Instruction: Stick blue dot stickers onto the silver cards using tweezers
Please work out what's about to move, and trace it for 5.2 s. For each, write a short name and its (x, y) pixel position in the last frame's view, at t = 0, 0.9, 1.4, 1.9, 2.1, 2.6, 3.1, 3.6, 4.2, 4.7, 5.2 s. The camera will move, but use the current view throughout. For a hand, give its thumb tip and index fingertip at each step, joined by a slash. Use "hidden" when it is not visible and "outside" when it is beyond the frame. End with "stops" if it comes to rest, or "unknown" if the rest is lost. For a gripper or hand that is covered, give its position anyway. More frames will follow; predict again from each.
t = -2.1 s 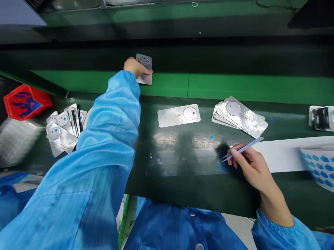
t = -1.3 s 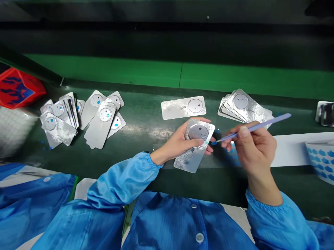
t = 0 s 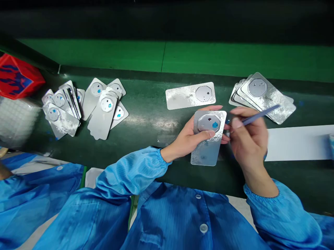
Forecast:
purple tweezers: hidden (237, 119) (243, 122) (245, 121) (272, 116) (260, 141) (259, 142) (284, 130) (260, 118) (279, 121) (238, 121)
silver card: (208, 138) (207, 138) (191, 132) (105, 115) stops
silver card: (190, 96) (190, 96) (190, 96) (190, 96) (194, 96) (210, 84) (200, 130) (205, 144) (203, 145) (206, 144) (209, 142)
blue dot sticker: (215, 125) (216, 127) (168, 116) (129, 106) (115, 103) stops
blue dot sticker: hidden hidden hidden hidden hidden hidden hidden (234, 145) (215, 136) (216, 134) (216, 131)
left hand: (224, 134)/(222, 109) (223, 137)/(225, 115) (205, 125)/(201, 123) (123, 90)/(117, 74) (183, 96)/(178, 83) (207, 98)/(196, 92) (216, 125)/(211, 110) (223, 144)/(223, 124) (223, 145)/(227, 126) (228, 136)/(227, 122) (225, 135)/(222, 112)

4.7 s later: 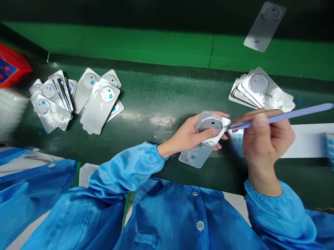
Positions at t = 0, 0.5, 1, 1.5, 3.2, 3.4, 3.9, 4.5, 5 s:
purple tweezers: (281, 117) (238, 117) (238, 118) (234, 120) (266, 120) (264, 120) (266, 121) (260, 111) (259, 110)
silver card: (205, 140) (208, 137) (206, 137) (202, 140) (92, 106) stops
silver card: (265, 27) (265, 27) (265, 27) (265, 27) outside (203, 22) (188, 119) (201, 137) (201, 136)
blue dot sticker: (215, 129) (215, 127) (215, 125) (213, 127) (100, 95) stops
blue dot sticker: hidden hidden hidden hidden hidden hidden (232, 133) (213, 125) (212, 126)
left hand: (227, 132)/(226, 119) (224, 131)/(222, 108) (221, 133)/(223, 111) (225, 140)/(221, 121) (208, 1)/outside (221, 25)/(219, 12) (205, 117)/(203, 90) (222, 134)/(224, 112) (222, 135)/(224, 113)
right hand: (257, 114)/(248, 122) (215, 122)/(215, 125) (214, 126)/(217, 129) (217, 128)/(218, 131) (255, 120)/(246, 126) (253, 120)/(244, 126) (257, 121)/(250, 128) (245, 109)/(238, 118) (244, 110)/(237, 118)

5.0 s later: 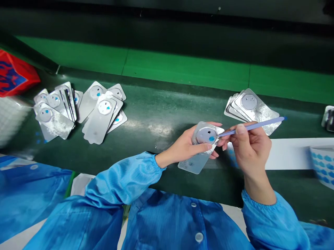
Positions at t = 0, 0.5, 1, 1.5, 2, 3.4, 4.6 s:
purple tweezers: (252, 127) (273, 126) (222, 122) (226, 125) (227, 128) (273, 117) (265, 138)
silver card: (201, 148) (194, 139) (198, 136) (200, 142) (202, 146) (98, 114) (104, 114)
silver card: (258, 110) (258, 110) (258, 110) (258, 110) (258, 110) (258, 110) (197, 166)
blue dot sticker: (211, 139) (197, 130) (188, 124) (198, 130) hidden hidden (115, 97)
left hand: (221, 148)/(221, 127) (216, 127)/(200, 113) (210, 131)/(194, 109) (211, 134)/(200, 116) (212, 139)/(207, 119) (109, 91)/(94, 74) (215, 165)/(218, 162)
right hand: (239, 126)/(233, 132) (269, 121)/(245, 123) (204, 119)/(202, 117) (207, 128)/(205, 130) (209, 129)/(206, 133) (260, 117)/(248, 116) (257, 136)/(245, 136)

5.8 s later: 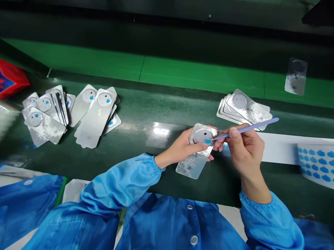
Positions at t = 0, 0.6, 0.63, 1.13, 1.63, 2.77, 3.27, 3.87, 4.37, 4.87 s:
purple tweezers: (245, 129) (247, 129) (247, 129) (248, 129) (241, 129) (229, 132) (233, 135) (248, 133) (270, 130) (244, 133)
silver card: (196, 151) (199, 150) (199, 150) (199, 149) (202, 146) (204, 149) (183, 138) (131, 128) (90, 120) (90, 120)
silver card: (296, 76) (296, 76) (296, 76) (296, 76) (296, 76) (296, 76) (296, 76) (296, 76) (224, 64) (223, 60)
blue dot sticker: (208, 142) (210, 141) (210, 142) (210, 142) (208, 134) (211, 138) hidden hidden (96, 103) (96, 103)
left hand: (215, 149)/(216, 133) (216, 149)/(219, 132) (216, 149)/(220, 132) (217, 148)/(219, 134) (216, 141)/(214, 120) (215, 146)/(216, 123) (195, 124)/(193, 125) (108, 80)/(100, 62) (217, 70)/(218, 50) (213, 63)/(214, 43)
right hand: (231, 129)/(227, 136) (231, 129)/(227, 135) (230, 129)/(227, 135) (230, 129)/(227, 136) (223, 132)/(220, 128) (208, 138)/(210, 139) (218, 137)/(219, 134) (239, 131)/(232, 127) (257, 126)/(246, 128) (237, 134)/(229, 138)

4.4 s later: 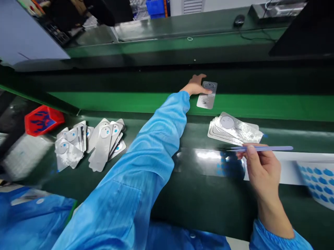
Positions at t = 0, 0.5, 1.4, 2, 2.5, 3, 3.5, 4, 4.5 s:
purple tweezers: (260, 149) (238, 152) (220, 146) (218, 145) (218, 146) (215, 144) (209, 149) stops
silver card: (207, 95) (204, 94) (178, 173) (180, 171) (180, 172) (181, 169) (188, 168) (191, 169) (194, 167)
blue dot sticker: hidden hidden (196, 161) (197, 160) (198, 161) (198, 153) (199, 154) stops
left hand: (209, 96)/(207, 80) (204, 91)/(202, 77) (198, 169)/(199, 151) (195, 172)/(199, 152) (198, 171)/(201, 153) (197, 165)/(198, 142) (201, 168)/(201, 143) stops
right hand: (245, 146)/(239, 147) (229, 153)/(227, 158) (208, 147)/(208, 153) (205, 148)/(206, 152) (205, 148)/(206, 154) (203, 150)/(204, 147) (193, 155)/(198, 158) (194, 156)/(197, 156) (194, 159)/(198, 154)

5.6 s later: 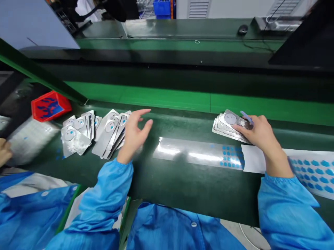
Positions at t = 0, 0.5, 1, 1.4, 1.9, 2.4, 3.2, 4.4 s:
purple tweezers: (247, 117) (233, 131) (243, 152) (244, 152) (232, 141) (236, 140) (233, 141) (240, 141)
silver card: (237, 124) (210, 139) (193, 156) (195, 157) (196, 160) stops
blue dot sticker: hidden hidden hidden (223, 163) (205, 152) (211, 153) (206, 153) (216, 151)
left hand: (150, 120)/(149, 111) (212, 129)/(214, 119) (208, 149)/(212, 143) (208, 151)/(213, 140) (212, 159)/(215, 145) (212, 159)/(216, 146) (213, 160)/(216, 147) (210, 157)/(213, 146)
right hand: (229, 124)/(244, 123) (220, 133)/(223, 135) (232, 153)/(231, 156) (233, 154)/(233, 159) (219, 140)/(220, 148) (225, 139)/(224, 148) (218, 140)/(219, 148) (233, 137)/(230, 146)

